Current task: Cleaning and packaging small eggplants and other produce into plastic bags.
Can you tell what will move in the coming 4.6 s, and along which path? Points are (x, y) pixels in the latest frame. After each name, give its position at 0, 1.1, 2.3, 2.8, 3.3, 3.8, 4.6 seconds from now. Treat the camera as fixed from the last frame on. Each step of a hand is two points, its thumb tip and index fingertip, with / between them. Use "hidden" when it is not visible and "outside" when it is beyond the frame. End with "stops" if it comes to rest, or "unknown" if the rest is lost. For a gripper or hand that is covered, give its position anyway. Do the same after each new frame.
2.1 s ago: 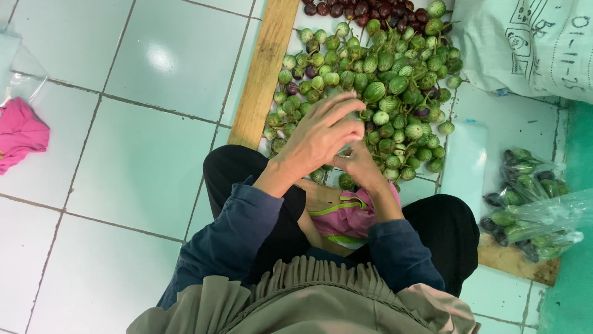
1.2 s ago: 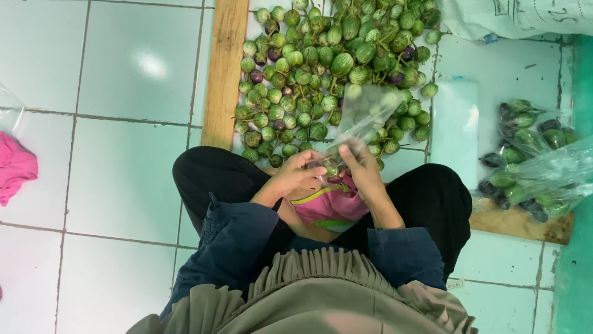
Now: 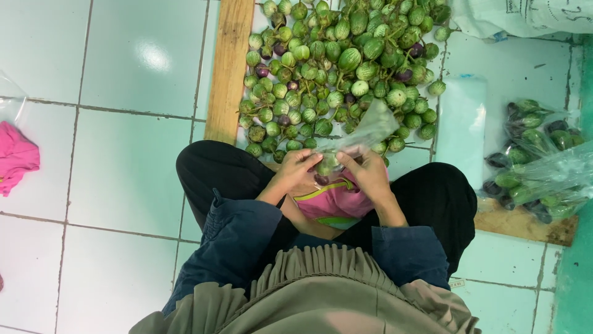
clear plastic bag of small eggplants: (348, 147) (349, 149) (351, 154) (349, 140) (347, 142) (344, 147) (334, 153)
left hand: (326, 156)/(325, 160) (334, 184)/(328, 149) (330, 164)/(324, 170) (333, 156)/(326, 164) (335, 177)/(329, 165) (334, 174)/(321, 172) (330, 158)/(334, 160)
right hand: (333, 154)/(340, 158) (333, 156)/(332, 151) (341, 153)/(342, 149) (341, 151)/(347, 147) (341, 153)/(341, 151) (314, 160)/(328, 163) (339, 150)/(342, 148)

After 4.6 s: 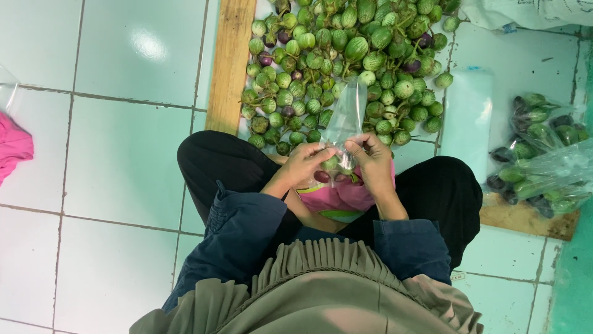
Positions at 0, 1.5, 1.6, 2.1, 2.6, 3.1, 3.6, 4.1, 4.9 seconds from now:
clear plastic bag of small eggplants: (339, 145) (336, 139) (334, 149) (339, 150) (349, 149) (357, 146) (351, 133) (352, 142) (351, 157)
left hand: (335, 151)/(339, 153) (334, 166)/(335, 152) (326, 174)/(331, 157) (346, 183)/(352, 171) (352, 177)/(355, 180) (355, 164)/(350, 174) (357, 137)/(354, 154) (368, 156)/(361, 157) (363, 175)/(367, 168)
right hand: (345, 142)/(348, 140) (331, 152)/(340, 146) (332, 149)/(339, 151) (353, 122)/(362, 125) (353, 122)/(360, 118) (371, 120)/(377, 113) (387, 120)/(396, 87) (363, 120)/(356, 116) (374, 129)/(370, 135)

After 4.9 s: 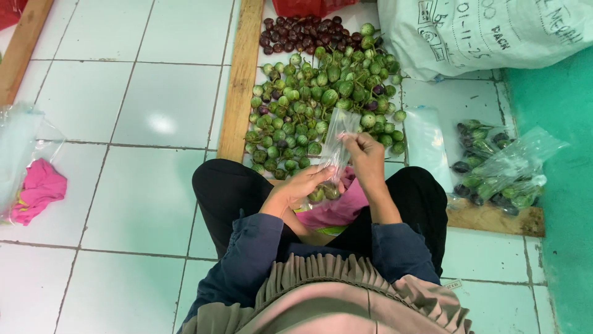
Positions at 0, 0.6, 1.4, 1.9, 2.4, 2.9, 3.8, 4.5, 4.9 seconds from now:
clear plastic bag of small eggplants: (332, 161) (321, 167) (315, 151) (324, 164) (326, 162) (324, 165) (328, 164) (323, 168) (325, 170)
left hand: (340, 168)/(346, 170) (329, 178)/(329, 191) (312, 157)/(322, 167) (327, 166)/(330, 178) (333, 163)/(333, 174) (328, 159)/(327, 172) (328, 162)/(333, 157) (324, 156)/(327, 153) (328, 160)/(323, 155)
right hand: (346, 139)/(344, 144) (312, 147)/(321, 148) (364, 105)/(359, 100) (348, 117)/(348, 114) (328, 151)/(330, 151) (383, 121)/(384, 122) (340, 149)/(339, 162) (322, 161)/(322, 159) (329, 160)/(323, 162)

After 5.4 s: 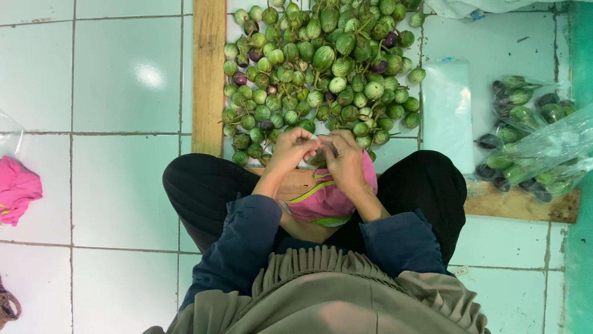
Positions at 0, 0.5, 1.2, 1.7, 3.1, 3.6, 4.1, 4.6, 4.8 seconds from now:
clear plastic bag of small eggplants: (317, 156) (313, 156) (313, 160) (314, 160) (529, 152) (524, 148) (558, 152) stops
left hand: (319, 143)/(315, 143) (311, 141)/(312, 139) (310, 148)/(317, 142) (314, 144)/(314, 137) (521, 164)/(526, 141) (514, 171)/(529, 148) (465, 153)/(473, 141) (300, 94)/(302, 83) (261, 61)/(264, 54)
right hand: (322, 145)/(321, 137) (317, 150)/(324, 119) (319, 144)/(318, 140) (314, 151)/(312, 139) (578, 152)/(578, 151) (570, 143)/(586, 146) (538, 127)/(567, 114) (329, 86)/(323, 75) (311, 63)/(304, 56)

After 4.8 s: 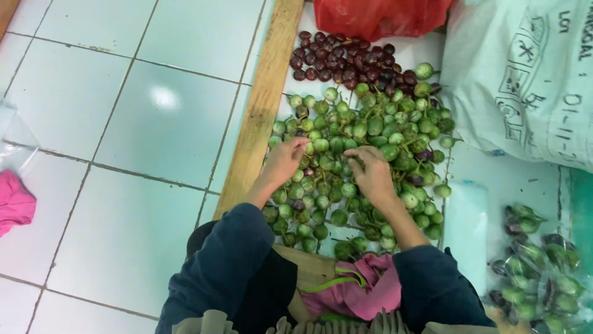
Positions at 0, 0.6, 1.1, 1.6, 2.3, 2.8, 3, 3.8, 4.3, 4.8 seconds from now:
pink cloth with lime-green trim: (361, 289) (361, 289) (361, 289) (361, 289) (361, 289) (357, 289) (369, 293) (347, 289) stops
glossy dark reddish-brown fruit: (299, 75) hidden hidden (290, 149) (311, 227) (329, 233) (329, 236) hidden hidden hidden
glossy dark reddish-brown fruit: (311, 73) (311, 73) (314, 81) (340, 159) (343, 237) stops
left hand: (306, 147)/(310, 140) (302, 86)/(305, 68) (301, 91)/(303, 77) (299, 158)/(297, 138) (317, 231)/(312, 221) (325, 229)/(328, 222) (325, 233)/(328, 225) (339, 251)/(342, 245) (334, 252)/(340, 246) (337, 251)/(336, 247)
right hand: (353, 162)/(348, 153) (320, 86)/(320, 70) (315, 90)/(323, 82) (339, 166)/(338, 153) (369, 237)/(369, 228) (378, 265)/(387, 262) (397, 263)/(404, 273) (333, 274)/(328, 255) (346, 267)/(337, 260) (342, 263)/(343, 248)

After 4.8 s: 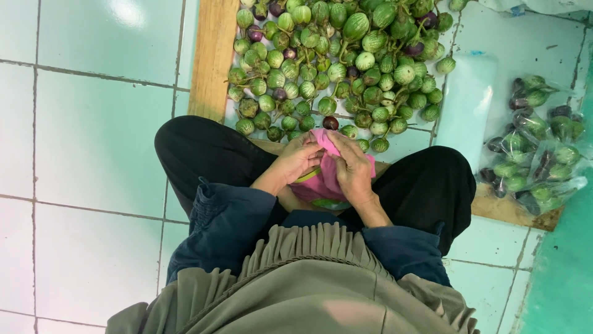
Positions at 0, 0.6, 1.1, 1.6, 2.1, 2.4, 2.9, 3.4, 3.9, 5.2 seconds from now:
glossy dark reddish-brown fruit: hidden (325, 142) (324, 144) (322, 147) (320, 149) (336, 150) (333, 151) (333, 148) (333, 146) (343, 148)
left hand: (325, 143)/(324, 139) (320, 132)/(329, 130) (327, 144)/(330, 135) (331, 148)/(335, 138) (336, 158)/(335, 140) (341, 163)/(340, 145) (336, 155)/(338, 150) (332, 149)/(336, 145) (332, 146)/(334, 140) (342, 158)/(342, 140)
right hand: (328, 150)/(328, 133) (351, 143)/(349, 131) (335, 146)/(339, 145) (332, 153)/(339, 137) (331, 151)/(335, 137) (347, 139)/(346, 144) (341, 144)/(338, 136) (332, 150)/(335, 140) (329, 155)/(340, 134) (357, 137)/(354, 133)

